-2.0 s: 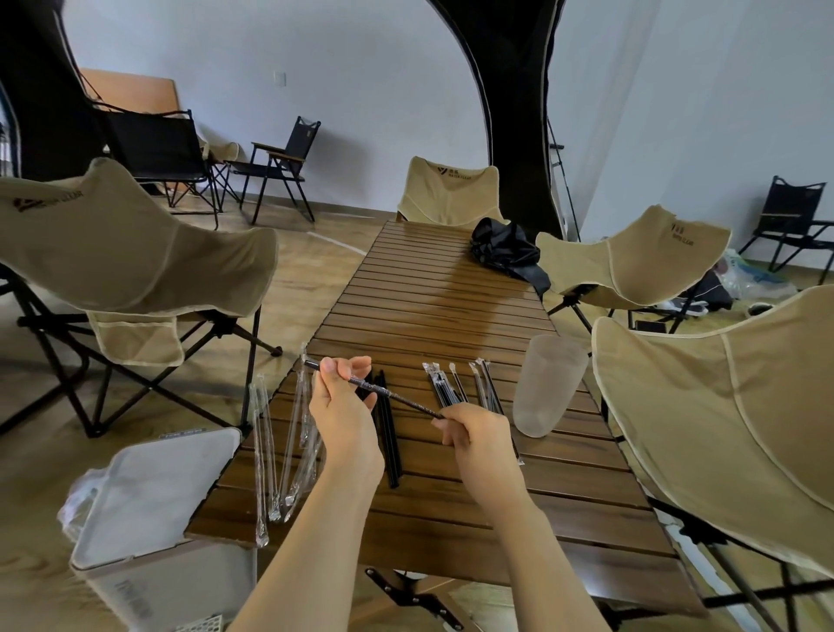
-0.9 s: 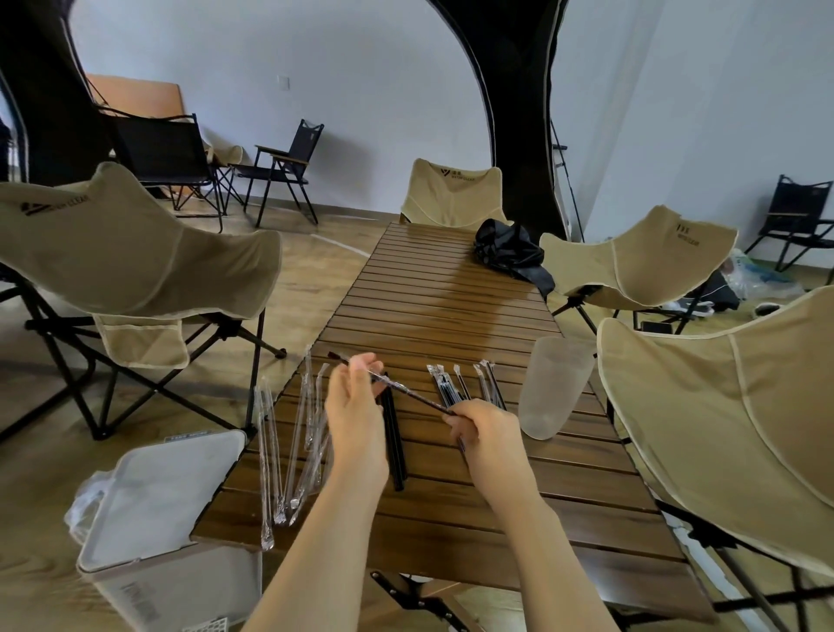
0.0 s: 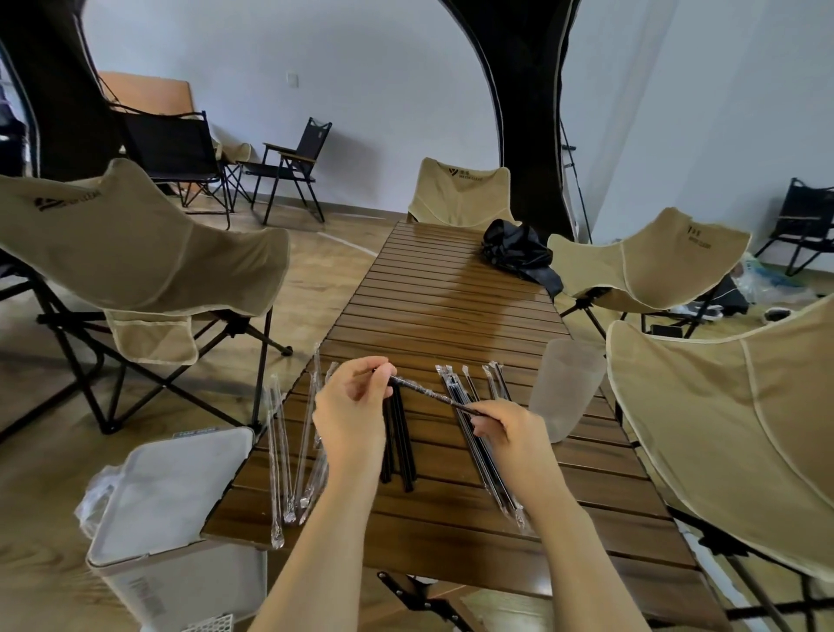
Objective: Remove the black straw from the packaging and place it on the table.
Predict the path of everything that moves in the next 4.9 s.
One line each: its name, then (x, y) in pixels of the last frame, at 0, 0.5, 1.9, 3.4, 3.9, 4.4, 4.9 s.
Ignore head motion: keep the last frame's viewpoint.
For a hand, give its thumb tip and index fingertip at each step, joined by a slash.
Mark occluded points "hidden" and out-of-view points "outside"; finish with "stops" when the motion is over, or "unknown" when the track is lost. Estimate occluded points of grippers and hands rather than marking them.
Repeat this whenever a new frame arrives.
black straw: (427, 392) (416, 389) (369, 401) (457, 425) (363, 415) hidden hidden
clear straw wrapper: (439, 397) (425, 395) (511, 417) (553, 383) (544, 384) (445, 400) (350, 458)
left hand: (385, 365)/(386, 358) (359, 354)/(349, 343) (268, 377)/(261, 375) (419, 438)/(428, 464) (359, 423)/(357, 407) (384, 413)/(386, 409) (337, 420)/(339, 413)
right hand: (476, 412)/(461, 407) (466, 417)/(452, 417) (522, 416)/(516, 419) (517, 388)/(495, 387) (489, 399)/(481, 396) (439, 436)/(431, 412) (403, 434)/(405, 421)

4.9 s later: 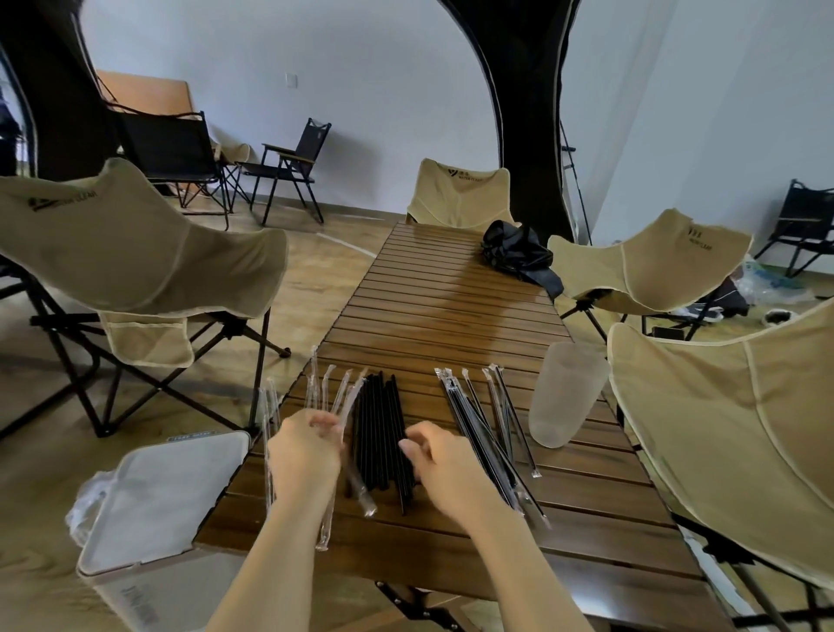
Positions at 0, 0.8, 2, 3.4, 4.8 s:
clear straw wrapper: (347, 464) (304, 432) hidden hidden hidden
black straw: hidden (442, 433) (368, 402) (360, 385) (376, 386)
clear straw wrapper: hidden (441, 430) (362, 398) (354, 380) (355, 379)
left hand: (333, 425)/(335, 418) (331, 457)/(326, 429) (353, 372)/(363, 374) (325, 350)/(347, 364) (347, 370)/(371, 370)
right hand: (400, 440)/(403, 426) (481, 488)/(486, 475) (437, 441)/(427, 437) (426, 432)/(429, 465) (450, 409)/(448, 439)

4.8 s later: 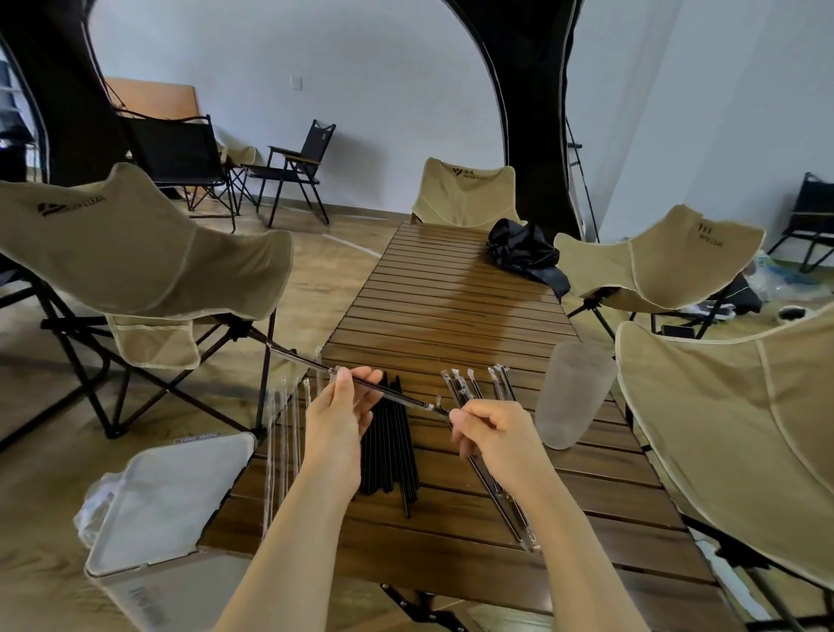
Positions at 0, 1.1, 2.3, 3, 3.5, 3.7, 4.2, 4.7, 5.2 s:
black straw: (378, 388) (493, 404) (516, 393) (410, 444) hidden hidden hidden hidden hidden
clear straw wrapper: (357, 381) (344, 381) (293, 394) (323, 484) hidden hidden hidden hidden hidden
black straw: hidden (477, 468) (477, 468) (477, 468) (460, 453) (449, 404) (346, 412) (357, 400) (371, 416)
clear straw wrapper: hidden (477, 468) (477, 468) (477, 468) (460, 453) (449, 404) (343, 410) (354, 398) (374, 418)
left hand: (349, 371)/(373, 372) (312, 411)/(266, 341) (289, 387)/(289, 383) (328, 471)/(326, 397) (367, 444)/(379, 427) (396, 417)/(389, 401) (313, 380)/(332, 386) (343, 380)/(365, 389) (297, 371)/(317, 379)
right hand: (454, 411)/(451, 441) (555, 412)/(543, 411) (592, 426)/(582, 426) (401, 458)/(417, 445) (488, 480)/(488, 475) (474, 445)/(479, 442) (422, 450)/(416, 470) (423, 439)/(413, 454) (439, 439)/(431, 453)

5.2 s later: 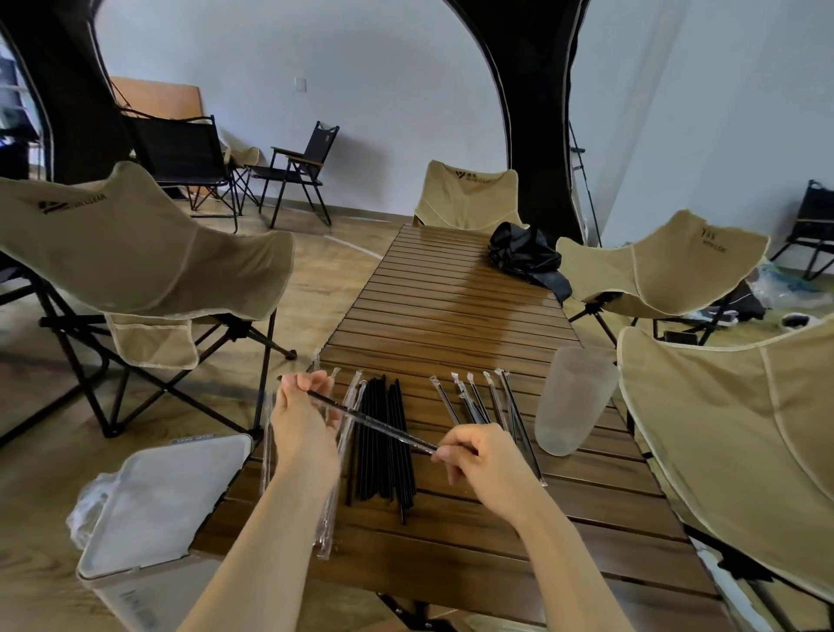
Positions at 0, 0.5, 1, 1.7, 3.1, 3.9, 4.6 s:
black straw: (367, 421) (367, 412) (409, 417) (409, 411) (251, 376) (418, 439) (401, 437)
clear straw wrapper: (370, 422) (373, 414) (434, 422) (432, 416) (517, 390) (488, 385) (365, 378)
left hand: (293, 373)/(313, 382) (322, 373)/(344, 386) (331, 376)/(341, 368) (329, 391)/(335, 389) (206, 393)/(203, 397) (409, 475)/(413, 452) (355, 416)/(348, 422)
right hand: (437, 445)/(428, 459) (433, 441)/(424, 456) (488, 432)/(474, 427) (499, 427)/(488, 428) (586, 434)/(587, 432) (511, 411)/(510, 410) (351, 449)/(352, 458)

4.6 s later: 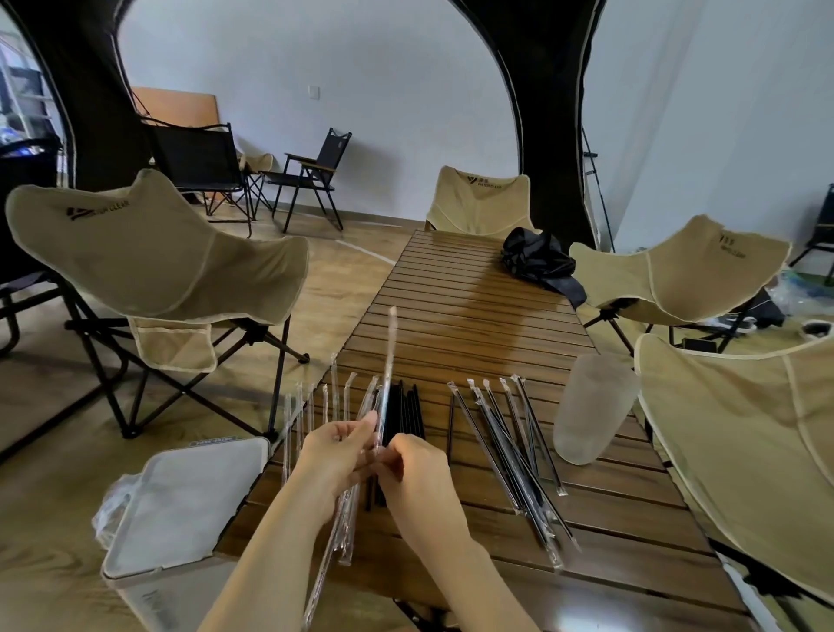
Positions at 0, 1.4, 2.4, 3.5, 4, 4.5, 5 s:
clear straw wrapper: (387, 384) (314, 459) (325, 461) stops
clear straw wrapper: hidden hidden (383, 396) (385, 402) (389, 407) (388, 410) (408, 418)
left hand: (376, 422)/(369, 428) (384, 444)/(389, 433) (367, 373)/(391, 381) (368, 380)/(393, 386) (299, 363)/(334, 356) (326, 367)/(353, 376) (365, 371)/(391, 385)
right hand: (374, 455)/(375, 465) (509, 497)/(510, 473) (441, 456)/(438, 481) (446, 433)/(437, 441) (456, 436)/(445, 452) (454, 439)/(444, 460) (446, 441)/(435, 462)

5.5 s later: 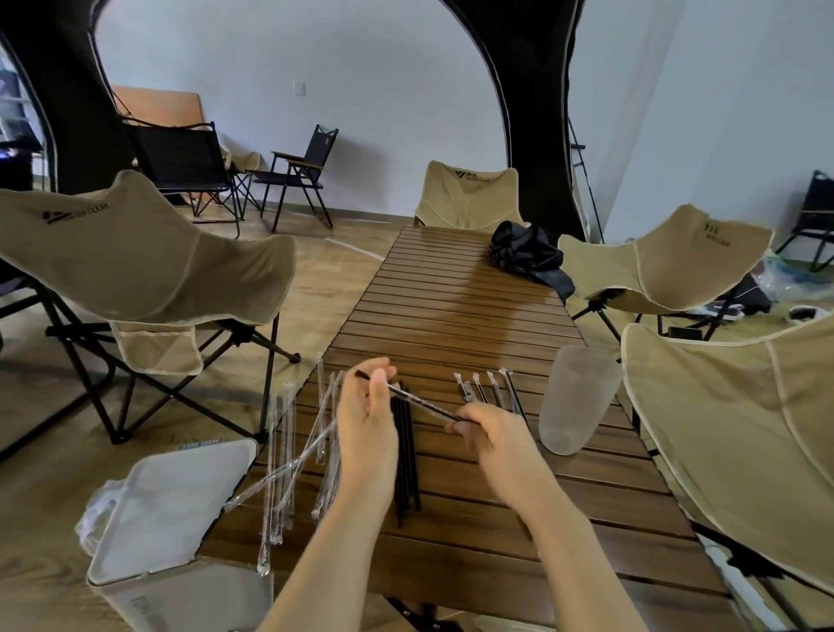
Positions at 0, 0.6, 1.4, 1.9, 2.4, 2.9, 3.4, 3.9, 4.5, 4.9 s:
black straw: (420, 403) (431, 416) (438, 411) (338, 382) (381, 411) (429, 443) (452, 437) stops
clear straw wrapper: (429, 407) (442, 419) (448, 412) (534, 403) (501, 388) (443, 391) (350, 410) (304, 412) (299, 432) (292, 428)
left hand: (380, 369)/(394, 362) (384, 403)/(393, 399) (349, 391)/(356, 387) (258, 375)/(267, 380) (368, 422)/(367, 428) (422, 417)/(424, 439) (363, 410)/(347, 409) (313, 449)/(323, 428) (323, 463)/(325, 442) (309, 464)/(306, 440)
right hand: (456, 418)/(441, 424) (482, 426)/(471, 436) (497, 434)/(496, 447) (608, 433)/(584, 436) (511, 429)/(503, 453) (462, 429)/(457, 453) (412, 452)/(405, 480) (435, 457)/(438, 463) (497, 480)/(504, 461) (509, 486)/(510, 476)

